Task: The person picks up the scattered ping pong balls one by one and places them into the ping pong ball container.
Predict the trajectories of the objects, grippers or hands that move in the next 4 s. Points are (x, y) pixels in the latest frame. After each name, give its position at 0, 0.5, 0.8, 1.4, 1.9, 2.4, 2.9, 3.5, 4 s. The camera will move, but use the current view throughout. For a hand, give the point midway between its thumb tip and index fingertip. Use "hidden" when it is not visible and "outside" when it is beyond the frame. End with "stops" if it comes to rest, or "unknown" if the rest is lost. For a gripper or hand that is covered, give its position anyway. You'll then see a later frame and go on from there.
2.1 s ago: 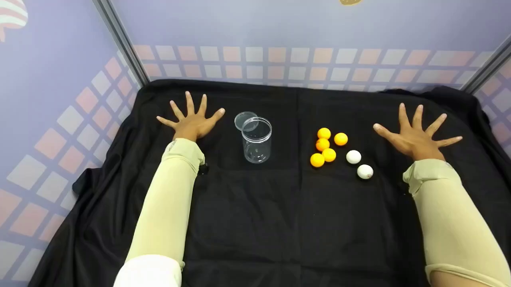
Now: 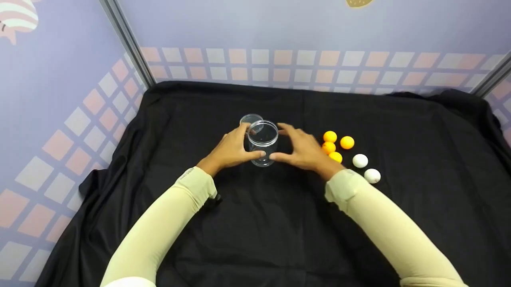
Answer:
clear plastic jar: hidden (267, 145) (275, 149) (312, 180) (321, 197) stops

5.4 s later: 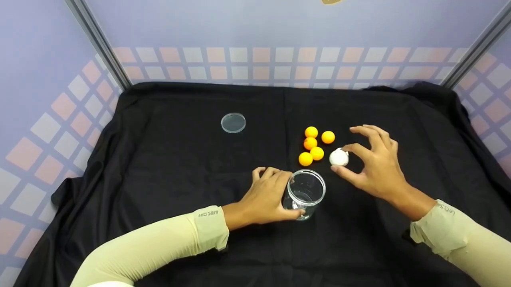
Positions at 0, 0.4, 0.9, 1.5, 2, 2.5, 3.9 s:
white ping pong ball: (339, 158) (318, 179) (314, 187) (308, 201) stops
right hand: (335, 158) (315, 176) (311, 186) (311, 185) (311, 185) (325, 163) (337, 149)

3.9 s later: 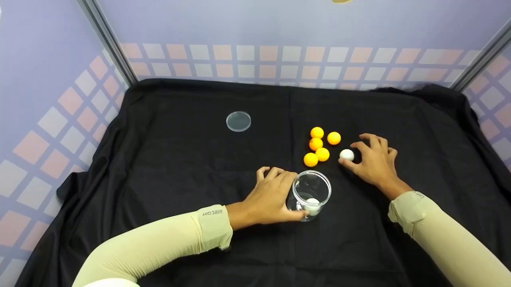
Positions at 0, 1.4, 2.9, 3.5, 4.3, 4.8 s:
white ping pong ball: (347, 155) (347, 158) (317, 187) (311, 189) (298, 203) (298, 203)
right hand: (342, 150) (342, 156) (313, 186) (306, 188) stops

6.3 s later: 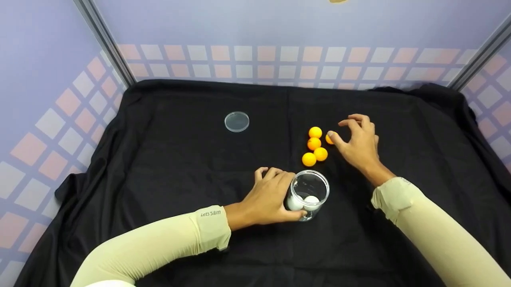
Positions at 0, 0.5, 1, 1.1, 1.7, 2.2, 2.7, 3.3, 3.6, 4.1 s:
orange ping pong ball: (331, 138) (331, 138) (331, 138) (331, 138) (332, 138) (333, 138) (338, 137) (329, 143) (323, 152) (316, 168)

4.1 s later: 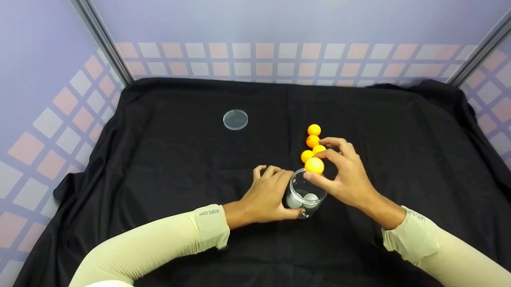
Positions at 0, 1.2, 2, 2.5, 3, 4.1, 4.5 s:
orange ping pong ball: (315, 166) (307, 184) (305, 188) stops
right hand: (307, 164) (300, 179) (299, 178) (306, 166) (319, 142) (318, 142) (317, 146)

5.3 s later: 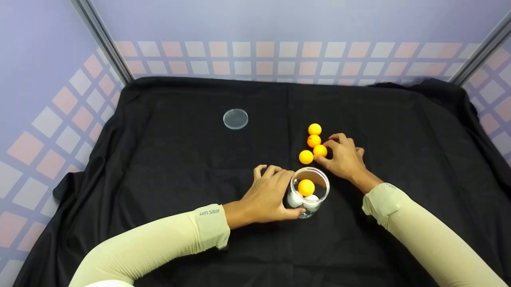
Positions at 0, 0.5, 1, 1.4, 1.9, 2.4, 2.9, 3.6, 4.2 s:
orange ping pong ball: (320, 151) (323, 151) (323, 149) (321, 147) (313, 166) (310, 180) (308, 184) (305, 202) (305, 202)
right hand: (316, 150) (319, 150) (318, 148) (316, 146) (307, 164) (303, 178) (300, 181) stops

